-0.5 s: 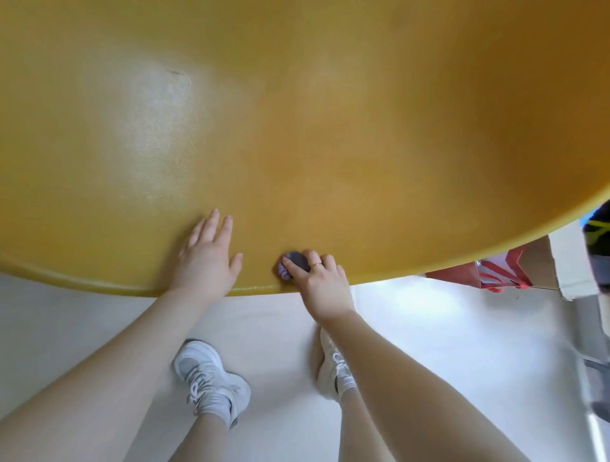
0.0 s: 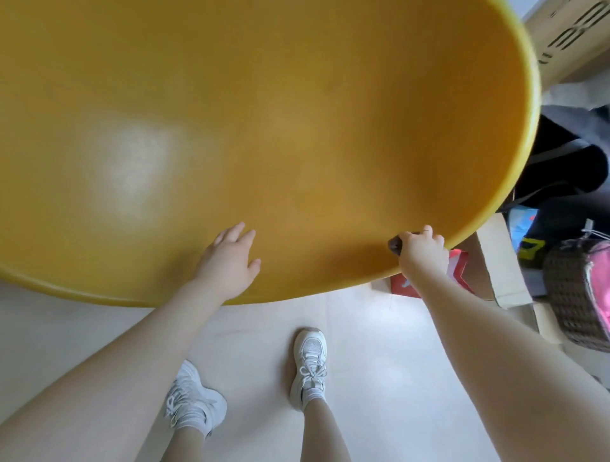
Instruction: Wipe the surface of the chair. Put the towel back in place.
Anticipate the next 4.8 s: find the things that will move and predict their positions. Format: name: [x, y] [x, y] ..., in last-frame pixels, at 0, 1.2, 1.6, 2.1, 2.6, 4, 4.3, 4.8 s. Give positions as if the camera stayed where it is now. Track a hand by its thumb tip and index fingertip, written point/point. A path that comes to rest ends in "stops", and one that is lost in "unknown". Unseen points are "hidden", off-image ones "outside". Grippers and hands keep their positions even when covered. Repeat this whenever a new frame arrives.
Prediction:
purple towel: [396, 246] [300, 235] [285, 154] [380, 85] [272, 105] [369, 15] [384, 124] [277, 63]
left hand: [258, 253]/[251, 223] [268, 155]/[295, 188] [263, 95]/[287, 123] [239, 129]/[237, 63] [227, 148]/[232, 75] [279, 106]/[291, 33] [280, 121]/[283, 72] [263, 20]/[277, 47]
right hand: [408, 241]/[405, 236] [291, 194]/[312, 183] [296, 142]/[289, 123] [388, 84]/[393, 85] [259, 108]/[269, 106] [378, 12]/[367, 29] [367, 131]/[366, 137] [276, 54]/[266, 26]

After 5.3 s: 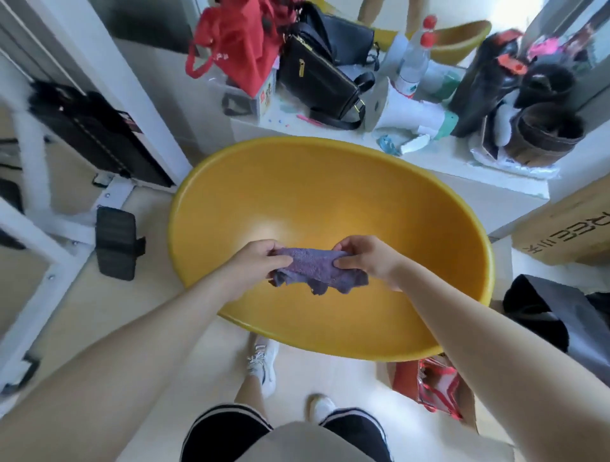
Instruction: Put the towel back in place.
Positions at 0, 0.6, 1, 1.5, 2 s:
purple towel: [316, 269] outside outside outside outside
left hand: [285, 263]/[290, 263] outside unknown
right hand: [335, 264]/[333, 258] outside outside outside outside

